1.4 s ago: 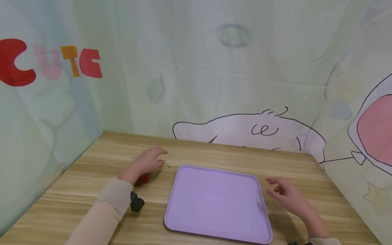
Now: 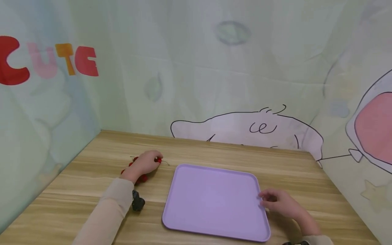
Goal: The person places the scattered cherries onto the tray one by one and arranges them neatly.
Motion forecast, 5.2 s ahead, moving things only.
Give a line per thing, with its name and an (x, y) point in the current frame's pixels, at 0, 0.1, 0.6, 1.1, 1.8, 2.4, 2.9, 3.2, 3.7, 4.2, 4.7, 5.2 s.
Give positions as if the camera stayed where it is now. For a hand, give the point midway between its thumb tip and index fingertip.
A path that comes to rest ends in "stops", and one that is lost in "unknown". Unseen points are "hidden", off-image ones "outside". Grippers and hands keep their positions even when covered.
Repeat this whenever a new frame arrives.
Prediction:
red cherry with long stem: (159, 161) (159, 159) (174, 152) (201, 152) (227, 164) (237, 173) (239, 179) (239, 180) stops
left hand: (155, 159) (155, 159) (170, 152) (196, 153) (221, 164) (230, 173) (233, 179) (232, 180) (232, 181) (233, 180) (224, 165) (185, 144)

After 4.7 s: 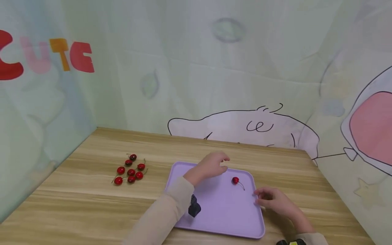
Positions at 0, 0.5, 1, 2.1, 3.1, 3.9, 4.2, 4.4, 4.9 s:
dark red cherry: (133, 157) (133, 157) (133, 157) (133, 158) (134, 157) (151, 148) (163, 146) (171, 146) (193, 148)
left hand: (220, 163) (181, 142) (145, 138) (129, 153) (130, 155) (147, 147) (158, 147) (167, 147) (188, 150)

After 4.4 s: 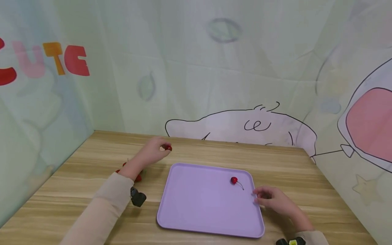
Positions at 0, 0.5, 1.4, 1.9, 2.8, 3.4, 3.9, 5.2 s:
dark red cherry: (168, 148) (190, 148) (216, 165) (220, 172) (221, 178) stops
left hand: (164, 148) (185, 151) (211, 165) (215, 173) (216, 179) (216, 180) (216, 180) (194, 156)

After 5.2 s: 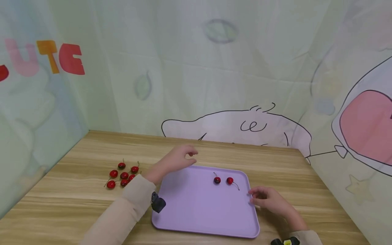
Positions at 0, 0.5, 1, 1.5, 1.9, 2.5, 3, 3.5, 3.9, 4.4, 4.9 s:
red cherry: (121, 165) (121, 165) (121, 165) (121, 165) (121, 165) (122, 165) (122, 164) (134, 158) (148, 156) (165, 159) (182, 163)
left hand: (190, 157) (158, 147) (135, 148) (123, 156) (119, 161) (117, 163) (118, 163) (129, 156) (144, 155) (160, 159) (176, 163)

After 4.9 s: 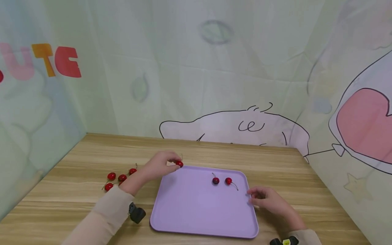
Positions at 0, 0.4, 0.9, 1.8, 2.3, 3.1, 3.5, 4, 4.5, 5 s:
red cherry: (179, 164) (190, 165) (198, 171) (202, 178) stops
left hand: (174, 164) (184, 165) (192, 171) (196, 177) (197, 179) (198, 179) (198, 178) (187, 166) (167, 153) (147, 148)

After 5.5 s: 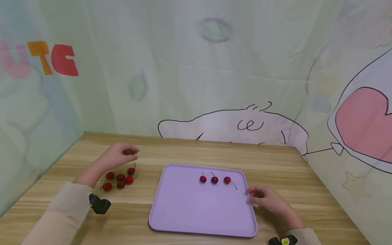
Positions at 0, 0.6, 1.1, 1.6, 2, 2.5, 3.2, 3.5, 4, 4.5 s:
red cherry: (131, 171) (131, 171) (131, 171) (132, 169) (136, 164) (150, 160) (171, 161) (179, 164) (187, 169) (191, 173)
left hand: (133, 154) (127, 165) (127, 168) (128, 168) (132, 164) (146, 159) (166, 161) (174, 163) (182, 169) (185, 173)

